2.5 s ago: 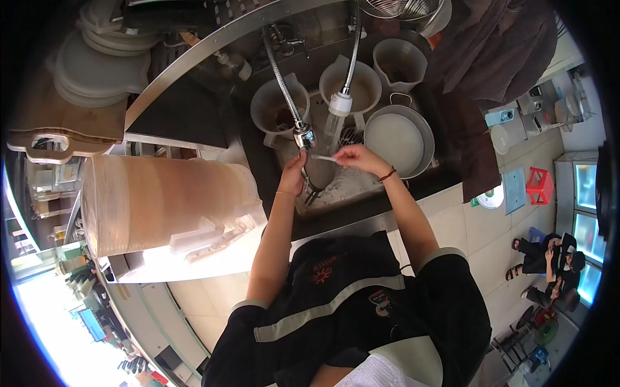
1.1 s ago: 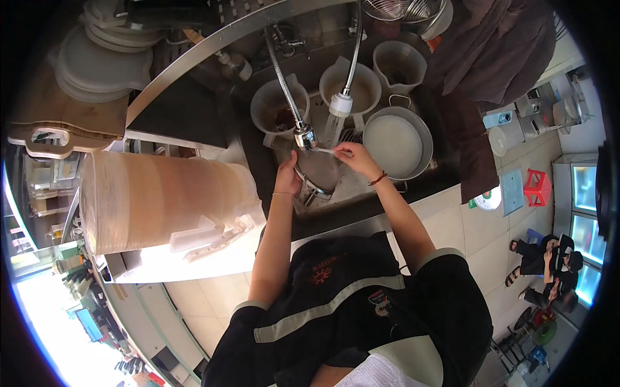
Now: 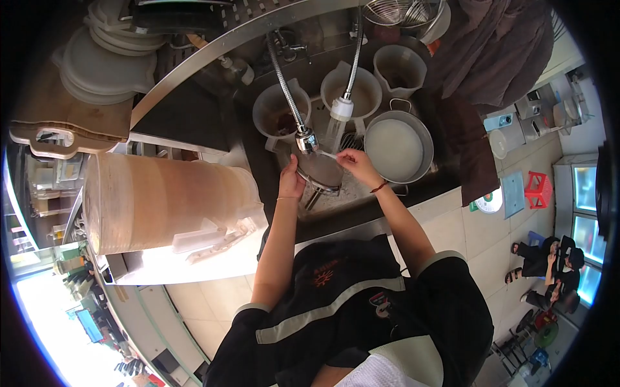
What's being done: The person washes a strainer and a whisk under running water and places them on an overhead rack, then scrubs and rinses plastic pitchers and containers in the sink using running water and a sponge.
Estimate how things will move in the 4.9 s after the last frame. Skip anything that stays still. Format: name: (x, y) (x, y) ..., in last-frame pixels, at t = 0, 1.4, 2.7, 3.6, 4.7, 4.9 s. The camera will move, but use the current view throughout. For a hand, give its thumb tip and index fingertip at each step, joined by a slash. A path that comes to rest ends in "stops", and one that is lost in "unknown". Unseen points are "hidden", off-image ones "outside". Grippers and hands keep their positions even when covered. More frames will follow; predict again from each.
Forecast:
round metal mesh strainer: (319, 169) (332, 164) (330, 174) stops
white toothbrush: (338, 158) (349, 143) (341, 151) (336, 162) (342, 151) (356, 146)
left hand: (293, 155)/(303, 152) (315, 145)/(315, 142) (306, 158)/(313, 153) stops
right hand: (339, 163)/(336, 161) (352, 147)/(351, 146) (343, 155)/(343, 154) (338, 165)/(336, 161) (347, 154)/(347, 151) (356, 150)/(356, 146)

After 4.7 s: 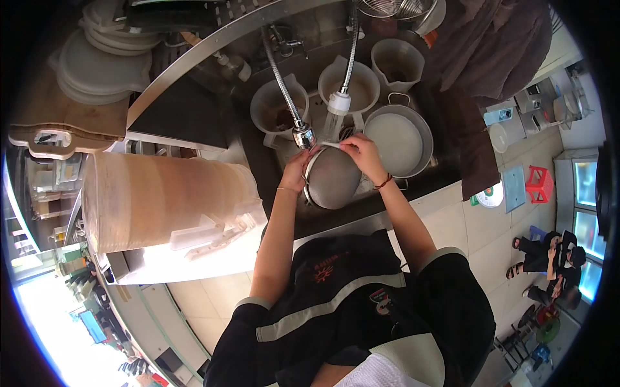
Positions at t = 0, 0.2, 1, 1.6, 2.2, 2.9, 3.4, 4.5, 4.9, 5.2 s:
round metal mesh strainer: (332, 176) (330, 172) (333, 172) (326, 168) (317, 158) (329, 154) (326, 165) (321, 168) stops
white toothbrush: (340, 145) (354, 141) (345, 143) (337, 164) (345, 172) (381, 137) (365, 133) (351, 135) (363, 133) (354, 135)
left hand: (307, 149)/(316, 147) (305, 149)/(312, 145) (307, 150)/(312, 146) (300, 144)/(305, 139) (279, 149)/(285, 144) (306, 147)/(310, 146) (285, 157)/(298, 161) (277, 162)/(295, 163) stops
right hand: (345, 148)/(345, 145) (355, 144)/(355, 140) (353, 143)/(350, 139) (340, 167)/(337, 163) (349, 172)/(349, 168) (375, 132)/(373, 126) (363, 132)/(359, 134) (355, 127)/(351, 131) stops

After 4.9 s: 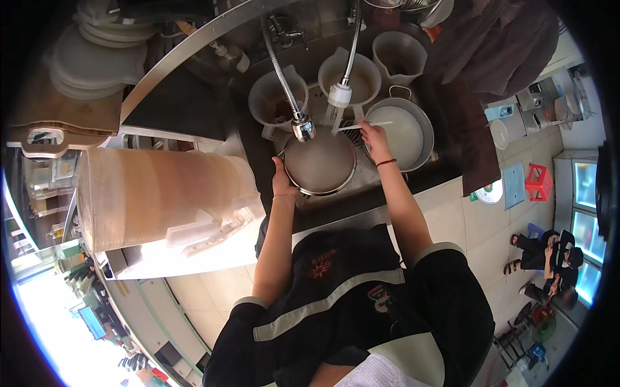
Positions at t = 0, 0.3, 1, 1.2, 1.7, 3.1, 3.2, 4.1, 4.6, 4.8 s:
round metal mesh strainer: (321, 161) (319, 157) (316, 154) (314, 153) (314, 150) (328, 155) (326, 148) (326, 156) stops
white toothbrush: (363, 126) (355, 127) (361, 122) (359, 122) (361, 125) (338, 115) (348, 115) (353, 120) (346, 118) (330, 126)
left hand: (274, 157)/(293, 156) (273, 158)/(291, 155) (270, 156)/(290, 152) (269, 157)/(288, 151) (270, 158)/(288, 152) (317, 147)/(322, 149) (311, 142)/(317, 142) (308, 147)/(314, 148) (301, 143)/(310, 145) (301, 141)/(309, 140)
right hand: (359, 121)/(355, 124) (356, 123)/(353, 126) (360, 117)/(356, 121) (356, 119)/(353, 121) (359, 123)/(355, 123) (336, 108)/(339, 117) (346, 111)/(348, 123) (351, 115)/(347, 122) (344, 113)/(341, 119) (329, 121)/(327, 124)

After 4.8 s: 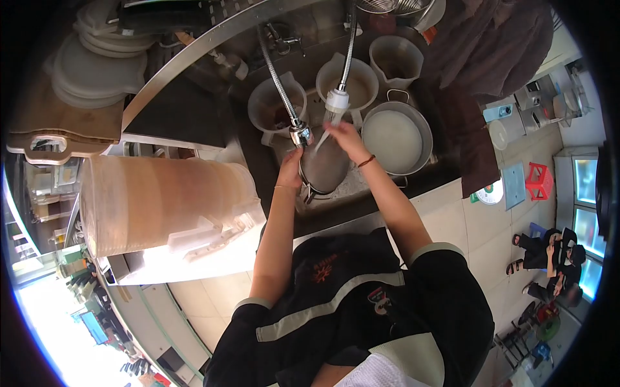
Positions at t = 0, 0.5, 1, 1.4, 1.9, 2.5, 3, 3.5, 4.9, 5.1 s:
round metal mesh strainer: (325, 164) (324, 164) (327, 165) (324, 160) (315, 158) (316, 157) (326, 149) (338, 143) (300, 143) (297, 143)
white toothbrush: (328, 132) (328, 135) (343, 133) (348, 134) (351, 129) (342, 131) (350, 121) (383, 117) (335, 156) (346, 151)
left hand: (300, 147)/(308, 146) (298, 145)/(307, 145) (291, 145)/(304, 145) (283, 144)/(300, 144) (273, 149)/(290, 145) (286, 160)/(294, 158) (317, 168)/(305, 151) (302, 148)/(308, 156) (271, 163)/(268, 151) (271, 164)/(268, 152)
right hand: (328, 127)/(325, 130) (330, 129)/(327, 132) (345, 125)/(345, 134) (351, 125)/(349, 131) (352, 121)/(350, 127) (340, 124)/(335, 125) (350, 116)/(345, 118) (385, 111)/(382, 114) (334, 153)/(337, 154) (340, 149)/(343, 151)

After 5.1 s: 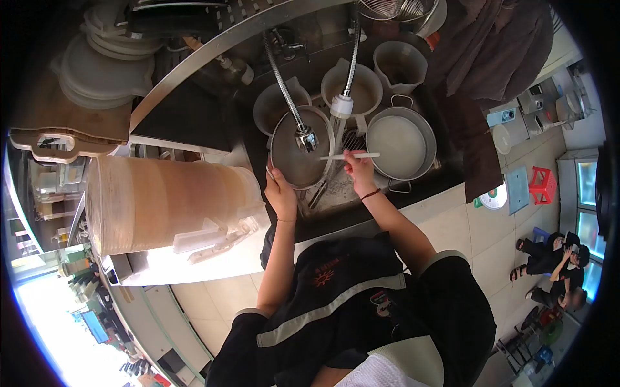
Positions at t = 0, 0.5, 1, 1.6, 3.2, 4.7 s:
round metal mesh strainer: (302, 148) (309, 153) (336, 158) (374, 147) hidden hidden
white toothbrush: (350, 156) (363, 135) (353, 139) (407, 120) hidden hidden
large steel balloon whisk: (329, 178) (329, 178) (329, 178) (329, 178) (329, 178) (318, 168)
left hand: (276, 168)/(273, 157) (278, 166)/(278, 161) (322, 146)/(314, 156) (299, 173)/(308, 177) (312, 213)/(316, 215) (322, 210)/(318, 211)
right hand: (345, 154)/(347, 156) (356, 133)/(360, 137) (350, 150)/(345, 146) (397, 118)/(385, 115) unknown

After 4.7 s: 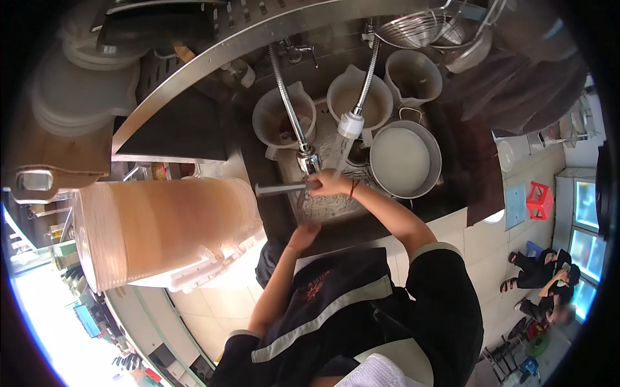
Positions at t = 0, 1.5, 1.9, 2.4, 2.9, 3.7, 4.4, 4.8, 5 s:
left hand: (321, 227)/(317, 227) (303, 214)/(316, 213) (300, 222)/(309, 221) (299, 223)/(308, 223) (300, 222)/(309, 223) (307, 217)/(314, 218) (313, 216)/(320, 216) (322, 216)/(326, 218) (320, 220)/(322, 222)
right hand: (312, 193)/(317, 185) (576, 141)/(573, 125) unknown

